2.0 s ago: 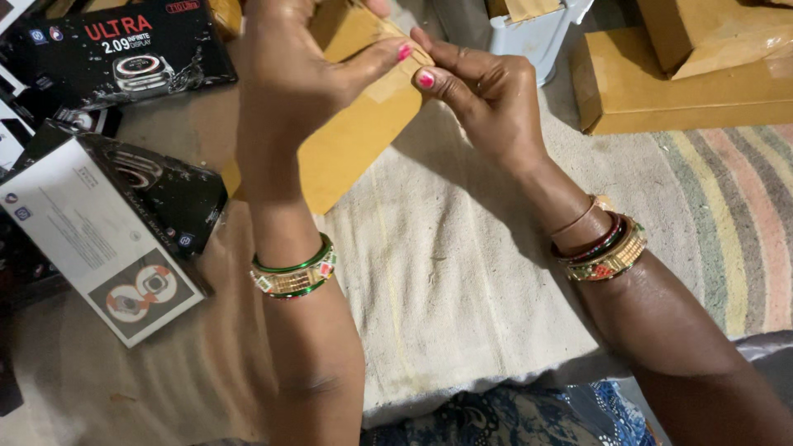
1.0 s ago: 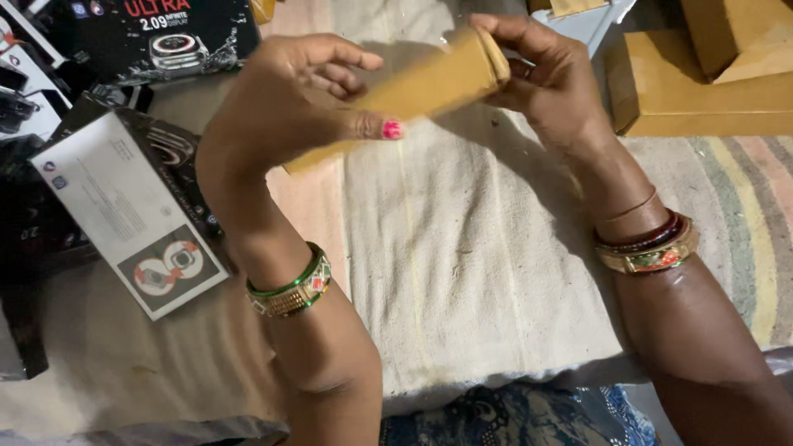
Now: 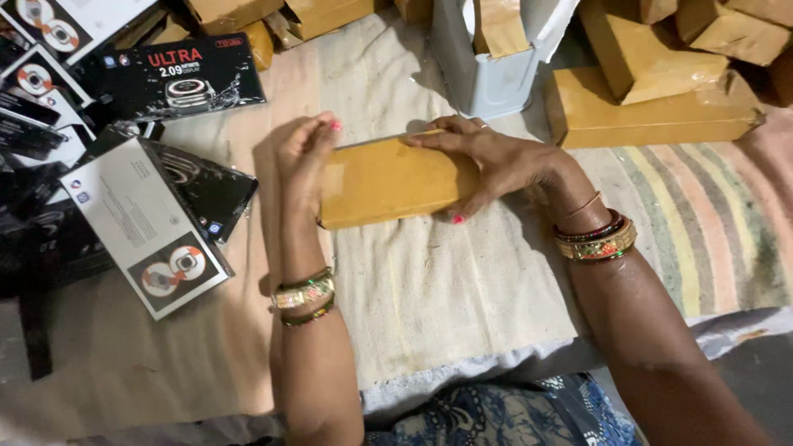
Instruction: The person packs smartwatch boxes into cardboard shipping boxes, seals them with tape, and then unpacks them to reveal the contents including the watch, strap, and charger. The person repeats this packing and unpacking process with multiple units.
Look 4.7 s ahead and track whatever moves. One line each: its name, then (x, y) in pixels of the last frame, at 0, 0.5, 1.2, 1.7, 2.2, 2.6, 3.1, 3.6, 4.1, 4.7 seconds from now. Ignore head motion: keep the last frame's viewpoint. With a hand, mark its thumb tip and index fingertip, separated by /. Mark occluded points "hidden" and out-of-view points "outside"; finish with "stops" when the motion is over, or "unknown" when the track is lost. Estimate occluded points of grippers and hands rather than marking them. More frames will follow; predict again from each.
taped brown cardboard box: (396, 180) (539, 12) (603, 9) (596, 41) hidden hidden hidden hidden hidden hidden
black smartwatch box with white back: (146, 227) (146, 227) (146, 227) (146, 227) (146, 227) (146, 227) (162, 208) (354, 93) (375, 94) (365, 112)
left hand: (341, 133)/(333, 122) (317, 128)/(313, 123) (323, 129)/(320, 126) (335, 135)/(334, 130) (314, 132)/(306, 123) (232, 149)/(190, 135) (236, 199)/(104, 199) (359, 82)/(362, 82) (346, 89)/(342, 83) (337, 106)/(309, 91)
right hand: (448, 217)/(407, 136) (570, 95)/outside (598, 12)/outside (583, 29)/(603, 12) unknown

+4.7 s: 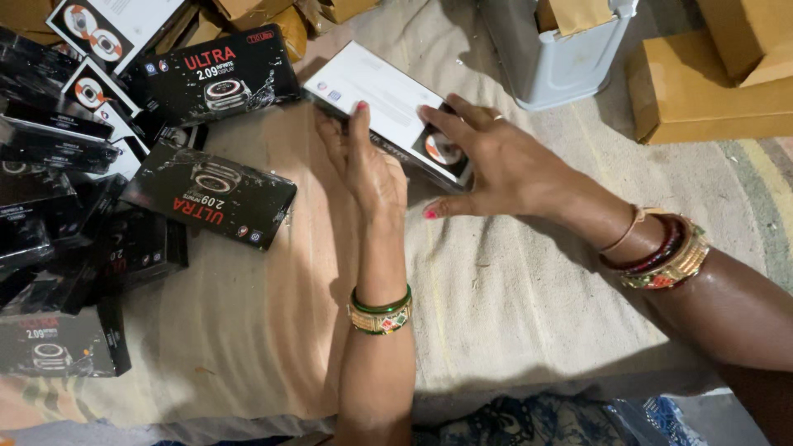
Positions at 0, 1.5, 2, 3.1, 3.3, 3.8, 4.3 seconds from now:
black smartwatch box with white back: (390, 111) outside (370, 82) (410, 125) (413, 128) stops
brown cardboard shipping box with flaps: hidden (425, 107) (411, 160) (406, 146) (407, 145) (409, 142) (417, 142)
left hand: (357, 107)/(329, 87) (552, 162)/(510, 158) (430, 148)/(419, 159) (377, 142)/(346, 104) (376, 141)/(346, 105) (378, 137)/(353, 106) (372, 138)/(350, 107)
right hand: (436, 208)/(428, 98) outside (458, 92)/(455, 25) (444, 108)/(470, 74) (456, 135)/(462, 104) (483, 159)/(451, 124) (473, 114)/(447, 90)

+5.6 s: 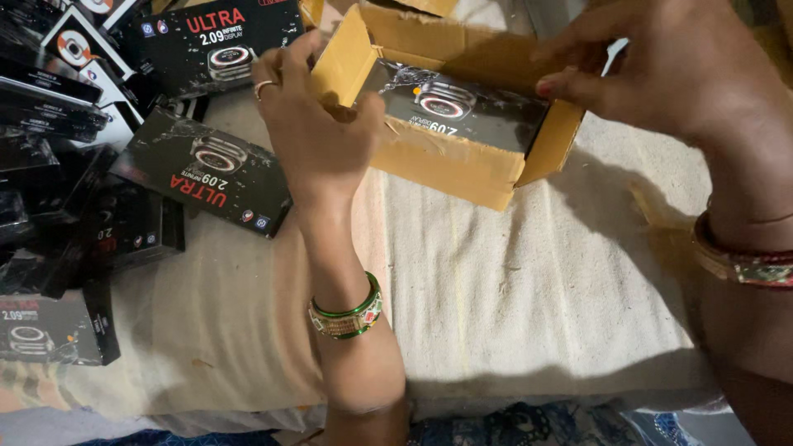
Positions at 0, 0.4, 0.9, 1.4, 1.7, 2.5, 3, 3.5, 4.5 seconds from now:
brown cardboard shipping box with flaps: (446, 118) (456, 110) (454, 108) (452, 114) (445, 113) (445, 119) (444, 126) (448, 117) (461, 100)
left hand: (368, 96)/(323, 35) (344, 99)/(332, 63) (352, 116)/(352, 71) (393, 133)/(371, 31) (385, 132)/(380, 42) (398, 57)/(334, 50) (463, 70)/(436, 48) (464, 81)/(438, 36) (578, 8)/outside
right hand: (552, 84)/(559, 52) (552, 77)/(554, 14) (553, 148)/outside (530, 37)/outside (543, 36)/(555, 16) (508, 88)/outside (516, 109)/(508, 77) (507, 176)/(485, 88) outside

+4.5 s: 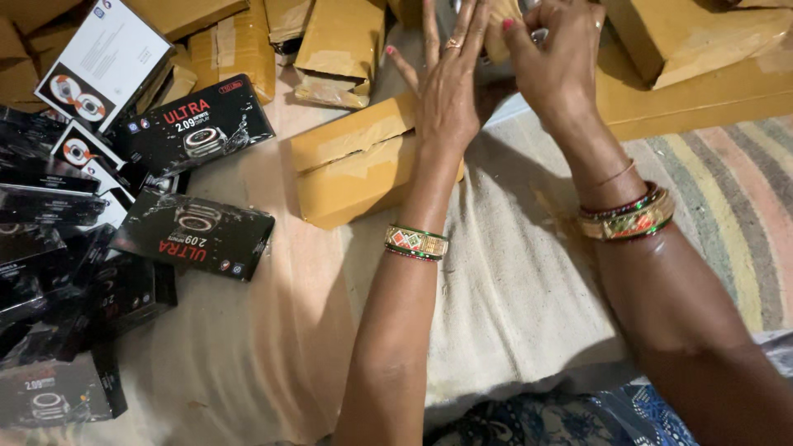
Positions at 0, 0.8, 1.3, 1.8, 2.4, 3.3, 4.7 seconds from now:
brown cardboard shipping box with flaps: (369, 159) (369, 159) (364, 173) (358, 169) (351, 173) (352, 166) hidden
short piece of brown tape: (499, 31) (529, 79) (361, 140) (359, 155) (361, 152) (364, 147) hidden
left hand: (454, 70)/outside (386, 92)/(351, 48) (346, 154)/(332, 98) (341, 155)/(326, 105) (340, 139)/(302, 99) (329, 145)/(280, 157) (300, 130)/(297, 122)
right hand: (511, 25)/(523, 29) (522, 94)/(540, 87) (370, 140)/(371, 121) (367, 151)/(379, 73) (354, 137)/(353, 84) (376, 123)/(420, 83) (438, 104)/(441, 82)

